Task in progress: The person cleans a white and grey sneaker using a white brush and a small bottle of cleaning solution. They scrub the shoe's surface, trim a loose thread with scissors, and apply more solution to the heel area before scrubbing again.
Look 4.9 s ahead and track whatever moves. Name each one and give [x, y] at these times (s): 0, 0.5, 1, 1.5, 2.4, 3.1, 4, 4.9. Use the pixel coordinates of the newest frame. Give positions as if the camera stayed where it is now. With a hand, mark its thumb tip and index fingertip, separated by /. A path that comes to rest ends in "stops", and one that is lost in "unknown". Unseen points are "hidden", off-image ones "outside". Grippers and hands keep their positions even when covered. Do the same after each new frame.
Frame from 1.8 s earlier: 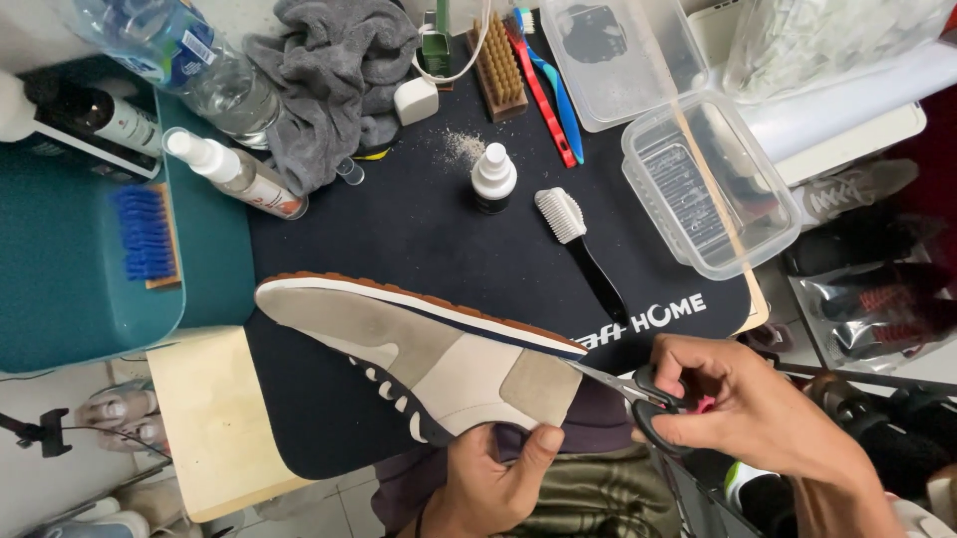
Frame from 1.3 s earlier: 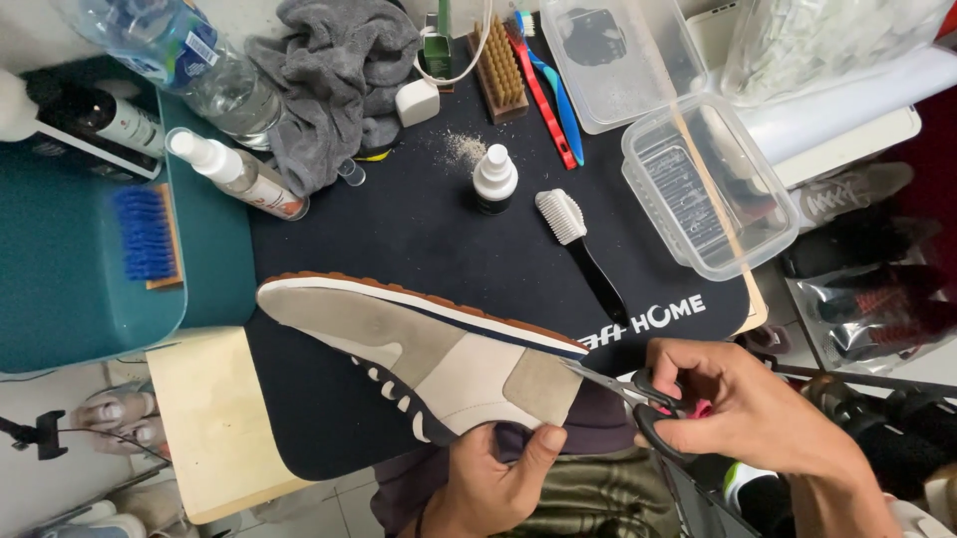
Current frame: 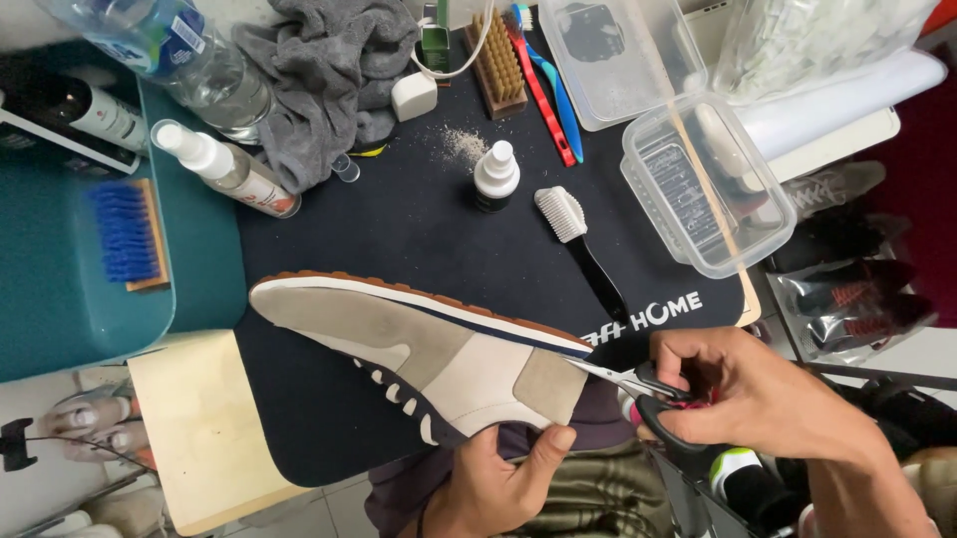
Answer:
white and grey sneaker: [426, 356] [426, 356] [425, 356] [426, 356] [428, 353] [428, 352] [428, 353] [438, 340]
black-handled scissors: [640, 389] [636, 383] [628, 380] [619, 375] [640, 390] [638, 389] [632, 386] [661, 392]
left hand: [565, 437]/[539, 373] [563, 436]/[554, 401] [562, 435]/[544, 383] [562, 437]/[549, 398] [564, 433]/[553, 402] [565, 433]/[547, 393] [564, 432]/[546, 393] [564, 412]/[549, 369]
right hand: [658, 414]/[696, 398] [659, 414]/[692, 392] [650, 405]/[684, 389] [637, 398]/[673, 385] [657, 415]/[696, 394] [652, 418]/[690, 400] [640, 423]/[686, 394] [647, 429]/[694, 408]

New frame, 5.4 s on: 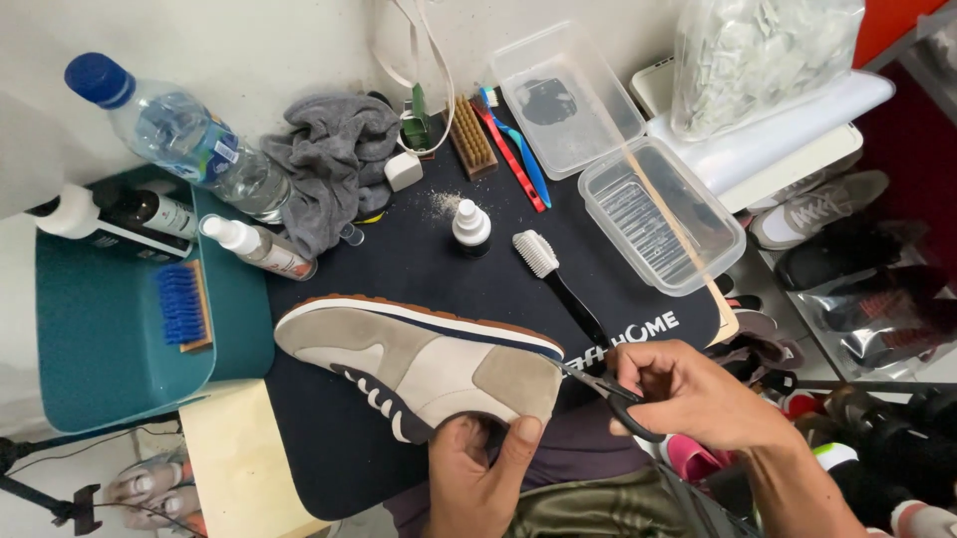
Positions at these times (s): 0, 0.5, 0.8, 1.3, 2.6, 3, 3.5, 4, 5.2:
white and grey sneaker: [423, 365] [423, 362] [422, 363] [422, 363] [417, 388] [414, 383] [413, 377] [418, 376] [422, 371]
black-handled scissors: [613, 395] [614, 392] [611, 391] [616, 385] [472, 286] stops
white brush with black handle: [550, 275] [550, 275] [550, 275] [550, 275] [550, 275] [548, 275] [597, 299] [598, 350] [558, 428]
left hand: [533, 419]/[519, 384] [543, 424]/[531, 383] [543, 425]/[534, 389] [542, 427]/[531, 395] [481, 451]/[465, 397] [483, 435]/[464, 378] [489, 421]/[519, 391] [491, 417]/[490, 366] [472, 412]/[459, 367]
right hand: [606, 423]/[646, 406] [620, 417]/[666, 397] [616, 416]/[658, 396] [613, 405]/[651, 398] [488, 310]/[504, 299] [558, 305]/[578, 296] [607, 335]/[607, 338] [615, 385]/[602, 353] [577, 441]/[563, 423]

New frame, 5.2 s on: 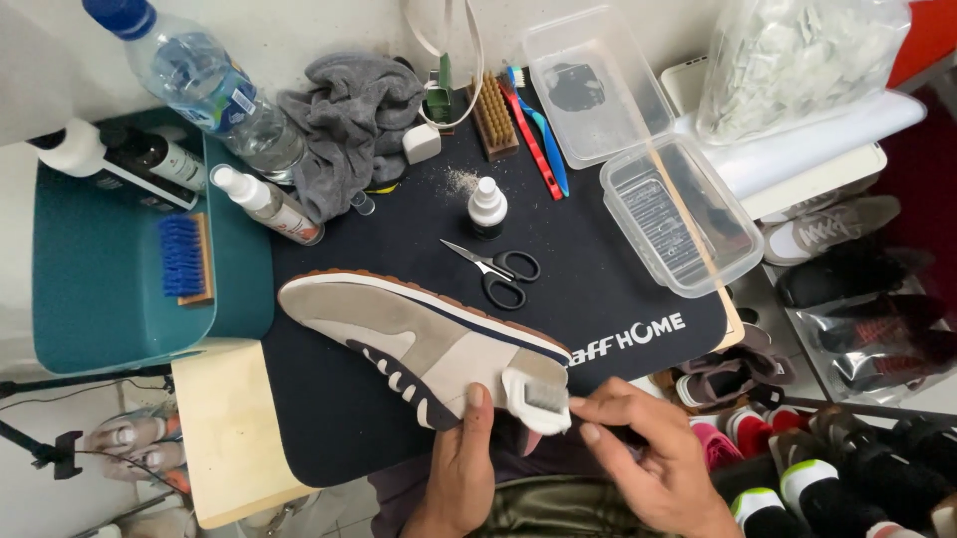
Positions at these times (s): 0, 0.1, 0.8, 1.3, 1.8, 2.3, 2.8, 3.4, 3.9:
white brush with black handle: [562, 415] [591, 401] [597, 377] [611, 397] [614, 399] [607, 403] [596, 397] [572, 399] [624, 330]
left hand: [480, 390]/[466, 346] [480, 392]/[473, 345] [472, 387]/[493, 360] [467, 387]/[489, 360] [469, 385]/[475, 347] [472, 386]/[484, 346] [475, 382]/[488, 345] [472, 384]/[468, 339] [439, 388]/[460, 328]
right hand: [586, 428]/[572, 409] [611, 420]/[604, 398] [607, 395]/[606, 383] [614, 417]/[618, 402] [614, 418]/[616, 399] [606, 420]/[609, 408] [596, 412]/[598, 397] [575, 412]/[575, 391] [630, 356]/[632, 327]

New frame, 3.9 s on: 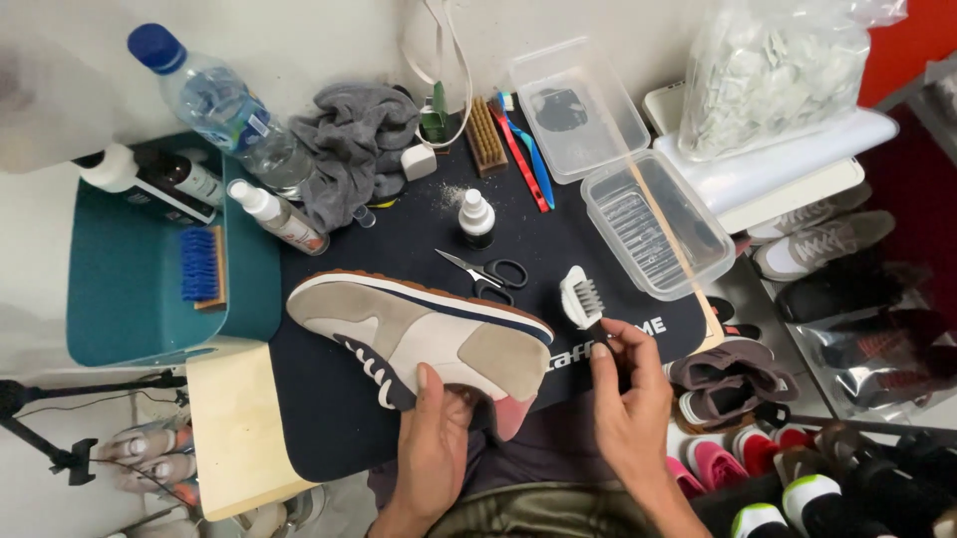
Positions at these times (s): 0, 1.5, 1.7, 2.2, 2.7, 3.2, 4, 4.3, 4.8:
white and grey sneaker: [425, 338] [372, 289] [364, 280] [353, 280] [368, 279] [355, 284] [368, 273] [309, 262] [315, 237]
white brush with black handle: [594, 323] [516, 296] [473, 365] [464, 354] [476, 350] [508, 329] [528, 260] [498, 303] [448, 220]
left hand: [423, 374]/[445, 324] [367, 325]/[415, 273] [364, 322]/[401, 306] [371, 323]/[400, 285] [388, 309]/[415, 273] [331, 317]/[438, 231] [296, 293]/[405, 232] [251, 276]/[402, 198] [345, 256]/[381, 195]
right hand: [603, 350]/[606, 324] [526, 324]/[534, 304] [479, 381]/[487, 359] [475, 373]/[484, 356] [493, 372]/[498, 355] [523, 349]/[530, 336] [549, 284]/[549, 272] [516, 325]/[519, 300] [460, 254]/[467, 224]

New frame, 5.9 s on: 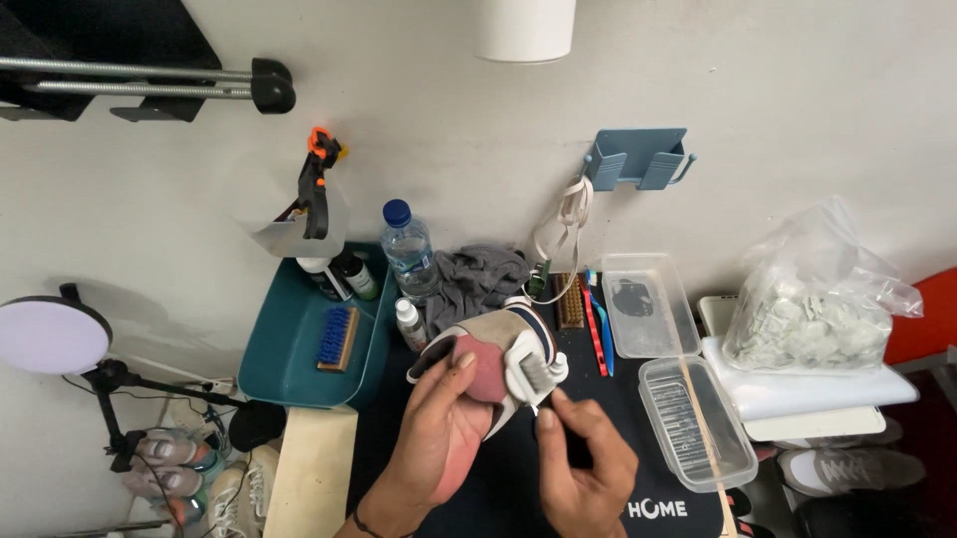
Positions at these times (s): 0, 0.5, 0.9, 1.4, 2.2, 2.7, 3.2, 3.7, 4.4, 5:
white and grey sneaker: [478, 344] [485, 354] [489, 358] [499, 362] [505, 358] [505, 361] [501, 356] [495, 354] [464, 338] [459, 337]
white brush with black handle: [540, 396] [550, 376] [578, 367] [590, 361] [595, 345] [611, 350] [577, 378] [578, 372] [544, 353] [524, 369]
left hand: [473, 355]/[504, 324] [494, 359]/[518, 326] [514, 375]/[536, 332] [527, 382]/[547, 350] [526, 390]/[532, 346] [527, 400]/[534, 354] [556, 410]/[566, 366] [526, 392]/[536, 346] [444, 354]/[473, 321] [428, 345]/[466, 316]
right hand: [545, 416]/[550, 403] [554, 393]/[561, 383] [586, 386]/[587, 372] [597, 376]/[597, 364] [605, 363]/[602, 343] [626, 365]/[622, 347] [590, 387]/[580, 372] [593, 384]/[585, 364] [547, 370]/[555, 360] [527, 387]/[536, 375]

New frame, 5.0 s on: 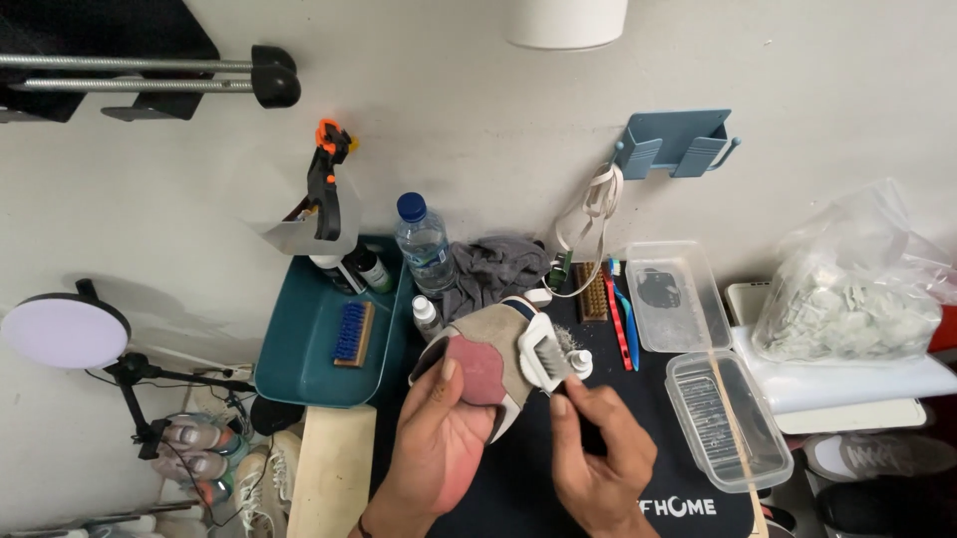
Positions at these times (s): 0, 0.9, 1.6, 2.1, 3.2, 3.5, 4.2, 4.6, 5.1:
white and grey sneaker: [484, 350] [520, 355] [517, 363] [509, 349] [494, 358] [495, 360] [479, 346] [475, 347] [469, 348]
white brush with black handle: [555, 381] [644, 372] [625, 352] [603, 366] [548, 373] [572, 366] [635, 407] [631, 390] hidden
left hand: [452, 360]/[491, 325] [504, 348]/[522, 316] [495, 356]/[523, 329] [486, 353]/[504, 319] [467, 348]/[492, 318] [457, 345]/[483, 317] [421, 315]/[457, 294] [415, 318]/[447, 298] [427, 340]/[446, 311]
right hand: [558, 401]/[568, 389] [640, 390]/[637, 380] [612, 367]/[612, 361] [599, 381]/[617, 363] [552, 390]/[560, 375] [573, 384]/[583, 362] [639, 424]/[638, 416] [606, 404]/[629, 393] [571, 376]/[585, 335]

